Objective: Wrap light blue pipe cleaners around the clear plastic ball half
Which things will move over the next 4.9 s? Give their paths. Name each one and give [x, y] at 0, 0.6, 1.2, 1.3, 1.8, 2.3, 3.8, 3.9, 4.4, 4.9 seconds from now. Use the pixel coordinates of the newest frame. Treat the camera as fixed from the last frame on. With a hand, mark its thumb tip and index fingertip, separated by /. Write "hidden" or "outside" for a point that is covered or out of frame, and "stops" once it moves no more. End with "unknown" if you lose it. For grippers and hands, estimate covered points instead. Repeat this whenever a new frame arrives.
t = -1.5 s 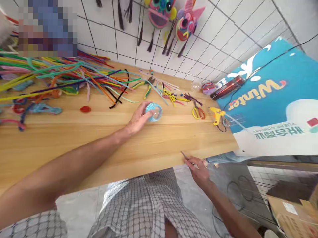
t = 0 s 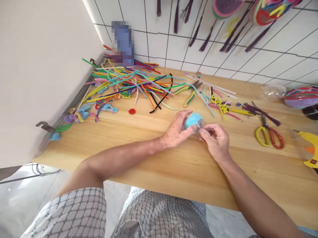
small silver metal scissors: [203, 130] [202, 127] [206, 124] [210, 121] [203, 128] [201, 128] [210, 123] [211, 122] [218, 123] [219, 127]
right hand: [198, 130]/[202, 130] [199, 128]/[203, 130] [204, 124]/[204, 126] [207, 120]/[207, 122] [203, 130]/[200, 129] [201, 129]/[197, 129] [211, 123]/[205, 122] [212, 122]/[205, 121] [218, 120]/[210, 123] [214, 125]/[210, 128]

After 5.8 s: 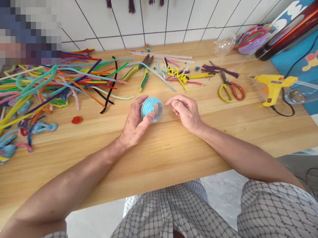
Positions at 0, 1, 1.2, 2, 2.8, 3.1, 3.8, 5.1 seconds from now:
small silver metal scissors: [176, 102] [167, 103] [166, 103] [171, 101] [175, 108] [177, 106] [179, 102] [179, 102]
right hand: [169, 99]/[166, 107] [169, 100]/[163, 103] [167, 103]/[162, 105] [167, 101]/[166, 105] [173, 93]/[171, 100] [171, 95]/[173, 101] [177, 84]/[177, 93] [178, 87]/[176, 91]

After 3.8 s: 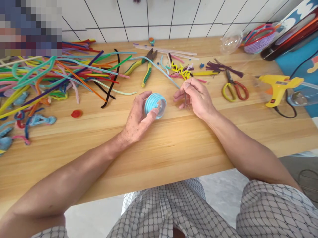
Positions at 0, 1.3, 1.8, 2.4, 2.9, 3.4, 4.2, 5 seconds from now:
clear plastic ball wrapped with light blue pipe cleaners: [156, 106] [156, 106] [156, 105] [157, 106] [156, 106] [155, 107] [155, 104] [154, 117]
left hand: [156, 111]/[151, 93] [157, 111]/[152, 93] [157, 111]/[153, 93] [157, 111]/[154, 95] [157, 112]/[152, 95] [157, 114]/[152, 95] [158, 112]/[150, 94] [166, 122]/[160, 103]
right hand: [183, 80]/[181, 90] [183, 83]/[181, 88] [196, 61]/[198, 77] [183, 79]/[187, 85] [171, 112]/[164, 98] [170, 116]/[160, 105] [152, 107]/[153, 92] [151, 120]/[141, 111]

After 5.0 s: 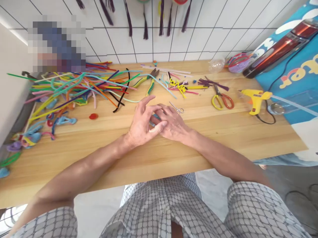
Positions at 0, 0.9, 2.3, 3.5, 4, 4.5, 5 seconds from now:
clear plastic ball wrapped with light blue pipe cleaners: [156, 119] [154, 117] hidden [166, 107] [165, 111] [160, 112] [152, 112]
left hand: [164, 122]/[161, 108] [92, 52]/[95, 60] [174, 116]/[176, 111] [155, 116]/[155, 118] [153, 116]/[154, 118] [160, 125]/[156, 101] [158, 120]/[153, 101]

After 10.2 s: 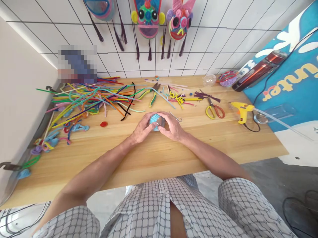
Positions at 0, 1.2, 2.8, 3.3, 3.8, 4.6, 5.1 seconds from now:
left hand: [156, 123]/[157, 113] [158, 125]/[159, 113] [160, 126]/[158, 113] [163, 130]/[158, 113] [163, 130]/[158, 112] [162, 130]/[157, 112] [165, 138]/[160, 114]

